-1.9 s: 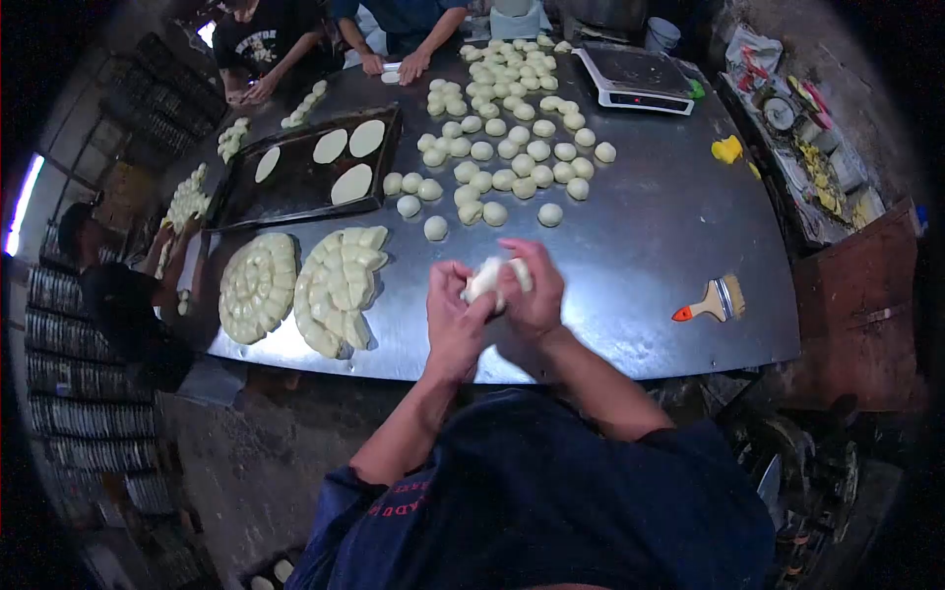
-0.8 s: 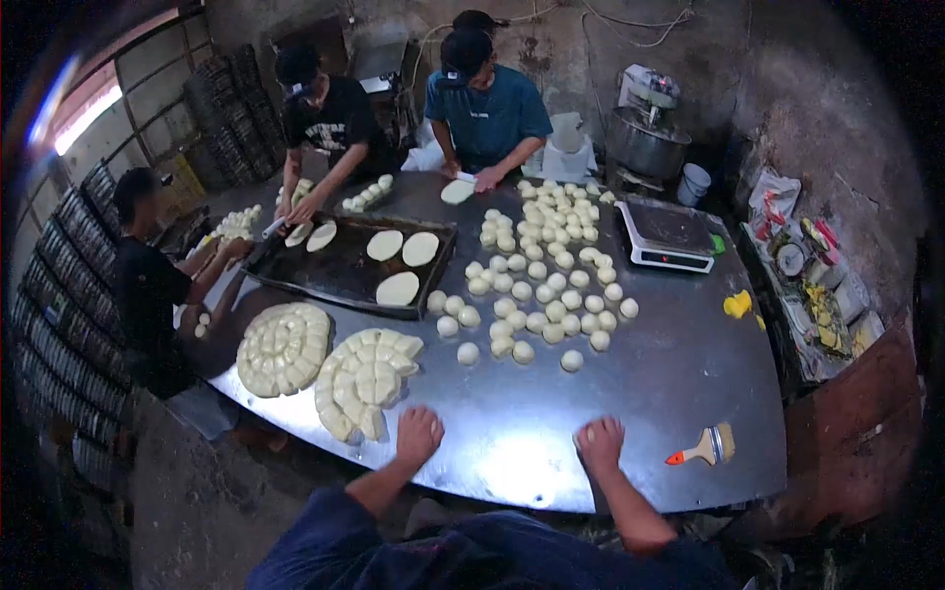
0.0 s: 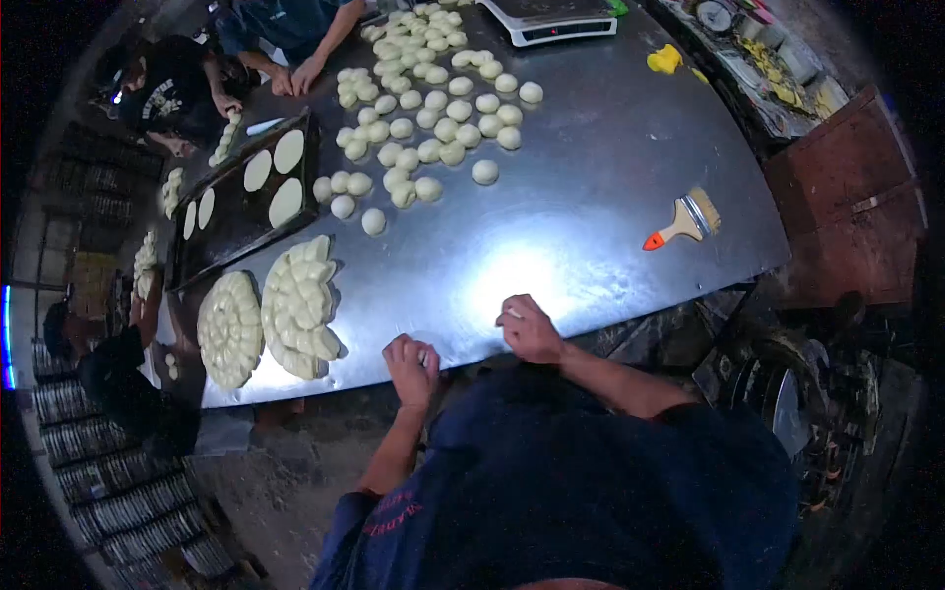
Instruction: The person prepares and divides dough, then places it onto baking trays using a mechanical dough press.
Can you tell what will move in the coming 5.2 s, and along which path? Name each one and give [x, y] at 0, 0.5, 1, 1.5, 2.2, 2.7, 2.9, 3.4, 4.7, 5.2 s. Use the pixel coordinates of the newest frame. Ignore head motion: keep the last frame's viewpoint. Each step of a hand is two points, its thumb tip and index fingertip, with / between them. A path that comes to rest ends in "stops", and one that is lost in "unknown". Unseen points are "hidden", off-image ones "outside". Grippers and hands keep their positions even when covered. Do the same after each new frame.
small dough ball: [518, 317] [524, 159] stops
small dough ball: [421, 358] [407, 344] [555, 123] [566, 120] stops
small dough ball: hidden hidden hidden hidden [548, 227] [562, 272] [506, 289] [544, 149] [558, 143] [558, 143]
small dough ball: hidden hidden [297, 358] [376, 376] [367, 306] [396, 338] [434, 320] [437, 352] hidden hidden
small dough ball: hidden hidden hidden hidden hidden hidden hidden hidden [303, 400] [373, 280]
left hand: [430, 346]/[424, 343] [417, 339]/[396, 326] [285, 353]/[286, 368] [383, 378]/[371, 372] [388, 300]/[382, 301] [412, 327]/[404, 321] [443, 316]/[439, 316] [456, 354]/[451, 341] [295, 391]/[286, 387] [354, 295]/[349, 276]
right hand: [506, 324]/[501, 319] [473, 239]/[466, 207] [532, 151]/[538, 125] [402, 326]/[399, 318] [534, 239]/[535, 230] [537, 281]/[540, 273] [496, 293]/[501, 288] [541, 168]/[548, 142] [445, 293]/[441, 291] [471, 242]/[472, 232]

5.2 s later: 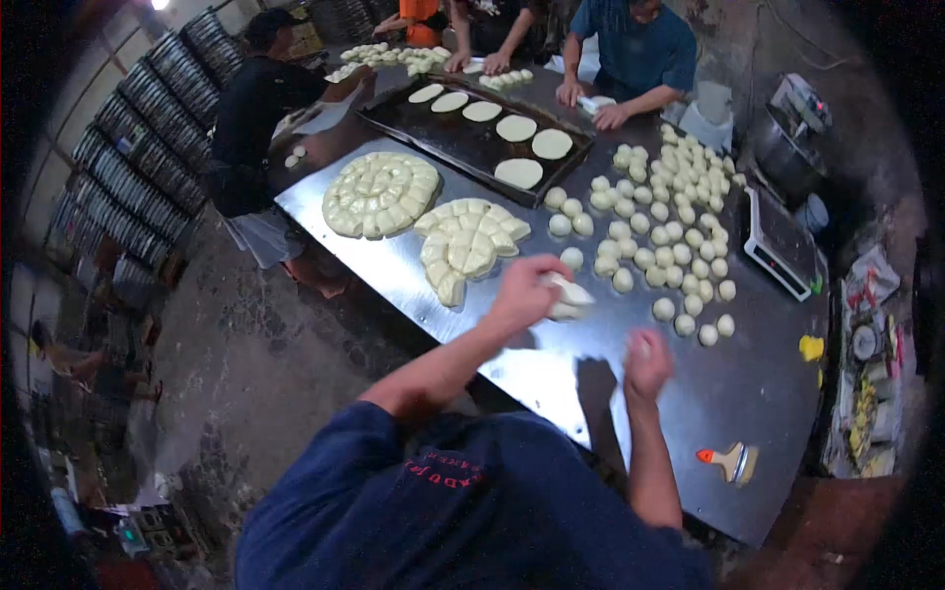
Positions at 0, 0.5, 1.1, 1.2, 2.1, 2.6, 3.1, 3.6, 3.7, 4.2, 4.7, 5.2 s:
small dough ball: [645, 350] [657, 381] [614, 418] [594, 393] hidden hidden hidden hidden hidden hidden hidden hidden
small dough ball: [567, 295] [529, 309] [515, 360] [551, 374] [539, 366] [755, 253] hidden hidden hidden hidden hidden hidden
small dough ball: hidden hidden hidden hidden hidden hidden hidden [659, 369] [680, 422] [667, 414] [606, 399] [645, 350]
small dough ball: hidden hidden hidden hidden hidden hidden [454, 303] [553, 290] [491, 283] [501, 335] [519, 362] [519, 374]
left hand: [546, 289]/[555, 274] [540, 323]/[539, 314] [536, 368]/[538, 360] [561, 372]/[560, 367] [548, 375]/[549, 350] [476, 323]/[478, 333] [452, 288]/[437, 294] [546, 282]/[544, 257] [503, 299]/[497, 284] [508, 327]/[503, 321] [538, 356]/[531, 355] [535, 383]/[540, 372]
right hand: [636, 341]/[640, 335] [650, 380]/[658, 370] [607, 408]/[613, 406] [593, 387]/[599, 385] [682, 327]/[699, 315] [749, 260]/[766, 256] [539, 313]/[538, 310] [655, 352]/[655, 356] [666, 407]/[667, 408] [650, 380]/[654, 377] [599, 387]/[604, 385] [658, 364]/[670, 353]

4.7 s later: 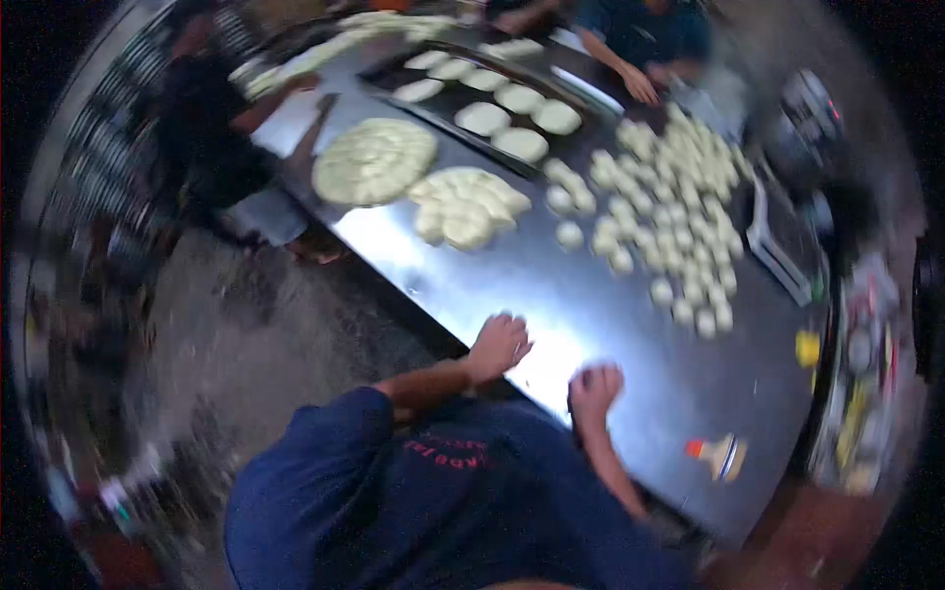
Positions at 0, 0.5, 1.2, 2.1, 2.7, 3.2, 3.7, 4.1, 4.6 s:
small dough ball: [594, 383] [637, 337] [704, 346] stops
small dough ball: [506, 339] [507, 353] [661, 283] [686, 315] stops
small dough ball: hidden hidden hidden [587, 283] [660, 369] [638, 396] [585, 386] [586, 364] hidden
small dough ball: hidden hidden hidden [574, 295] [490, 262] [483, 315] [515, 356] [497, 359] [490, 353]
left hand: [524, 335]/[517, 334] [519, 364]/[526, 353] [455, 257]/[452, 267] [564, 304]/[570, 254] [503, 277]/[501, 274] [502, 314]/[498, 311] [525, 345]/[521, 343] [505, 362]/[505, 351] [498, 360]/[496, 329]
right hand: [586, 372]/[591, 371] [649, 356]/[662, 344] [647, 293]/[668, 275] [596, 299]/[601, 282] [645, 365]/[649, 368] [628, 384]/[633, 384] [585, 376]/[590, 373] [591, 357]/[595, 352] [657, 263]/[670, 256]

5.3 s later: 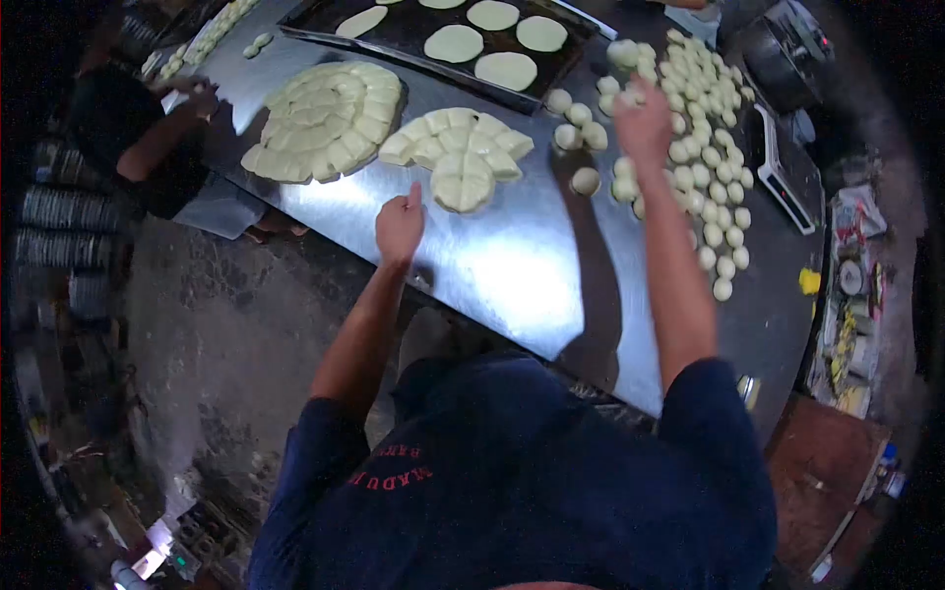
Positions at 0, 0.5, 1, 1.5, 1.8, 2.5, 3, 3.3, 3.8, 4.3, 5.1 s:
small dough ball: hidden [463, 255] [676, 351] [687, 320] [646, 316] [621, 359] [814, 252] hidden hidden hidden hidden
small dough ball: hidden [442, 254] [605, 278] [519, 236] [563, 282] [541, 325] [557, 332] [588, 317] hidden hidden hidden
torn dough chunk: hidden hidden hidden hidden hidden hidden hidden hidden [516, 165] [547, 205] [553, 207]
left hand: [429, 189]/[424, 216] [465, 260]/[446, 244] [613, 258]/[598, 251] [541, 244]/[537, 243] [573, 276]/[569, 274] [552, 326]/[548, 323] [554, 347]/[564, 322] [586, 327]/[570, 283] [432, 284]/[430, 277] [467, 259]/[467, 255] [303, 100]/[316, 101]
right hand: [612, 97]/[627, 81] [596, 274]/[592, 268] [697, 336]/[695, 346] [677, 317]/[684, 314] [647, 312]/[651, 312] [614, 351]/[614, 349] [807, 253]/[823, 251] [606, 334]/[612, 306] [562, 148]/[578, 154] [543, 202]/[565, 187] [555, 98]/[561, 102]

